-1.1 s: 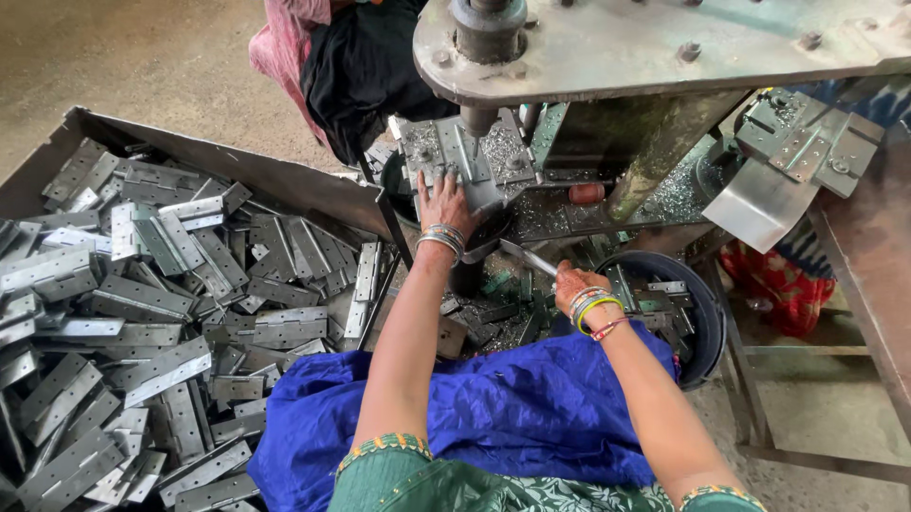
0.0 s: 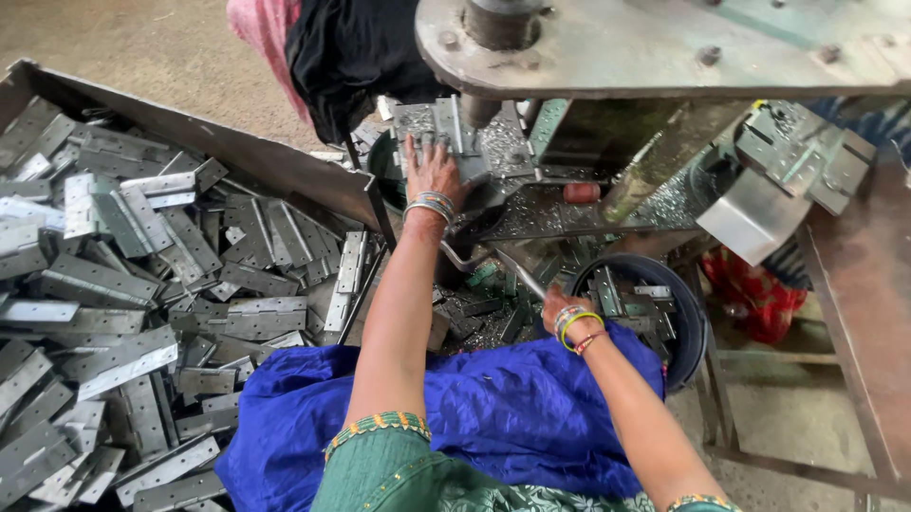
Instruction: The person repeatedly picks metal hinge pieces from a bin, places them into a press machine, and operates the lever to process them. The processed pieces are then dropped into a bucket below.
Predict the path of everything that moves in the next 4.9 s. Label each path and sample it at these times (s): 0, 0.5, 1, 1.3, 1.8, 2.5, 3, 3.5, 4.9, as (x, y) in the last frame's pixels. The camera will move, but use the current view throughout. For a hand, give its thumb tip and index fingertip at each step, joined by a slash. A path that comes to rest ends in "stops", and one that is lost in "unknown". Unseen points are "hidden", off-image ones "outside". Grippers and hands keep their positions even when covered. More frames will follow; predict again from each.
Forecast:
steel hinge with holes: (450, 128) (451, 124) (477, 200) (486, 206) (485, 252) (470, 189) (465, 172) (460, 166) (449, 136)
left hand: (472, 184)/(448, 157) (474, 183)/(449, 155) (474, 244)/(471, 219) (484, 244)/(494, 231) (440, 250)/(439, 240) (477, 228)/(460, 205) (474, 209)/(458, 181) (469, 209)/(456, 179) (479, 199)/(455, 166)
right hand: (548, 302)/(552, 297) (532, 321)/(533, 307) (558, 283)/(561, 269) (548, 291)/(559, 261) (513, 260)/(514, 227) (511, 243)/(503, 218) (535, 305)/(542, 288) (546, 287)/(551, 286) (543, 325)/(539, 313)

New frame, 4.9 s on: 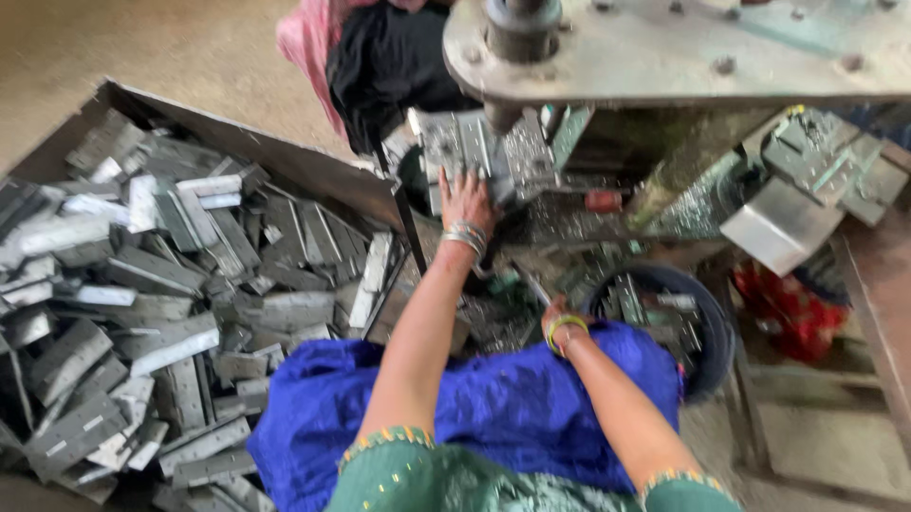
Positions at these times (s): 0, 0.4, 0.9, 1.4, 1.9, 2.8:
metal press lever handle: (532, 284) (547, 265) (537, 288) (557, 270) (554, 238) (551, 239)
steel hinge with holes: (322, 235) (322, 235) (322, 235) (322, 235) (323, 226) (339, 201)
left hand: (502, 208)/(479, 176) (496, 195)/(476, 167) (503, 183)/(477, 159) (426, 254)/(414, 234) (348, 230)/(308, 216) (363, 194)/(341, 192)
right hand: (563, 333)/(561, 322) (571, 292)/(575, 280) (549, 313)/(559, 291) (574, 300)/(589, 288) (573, 256)/(595, 243) (571, 258)/(588, 239)

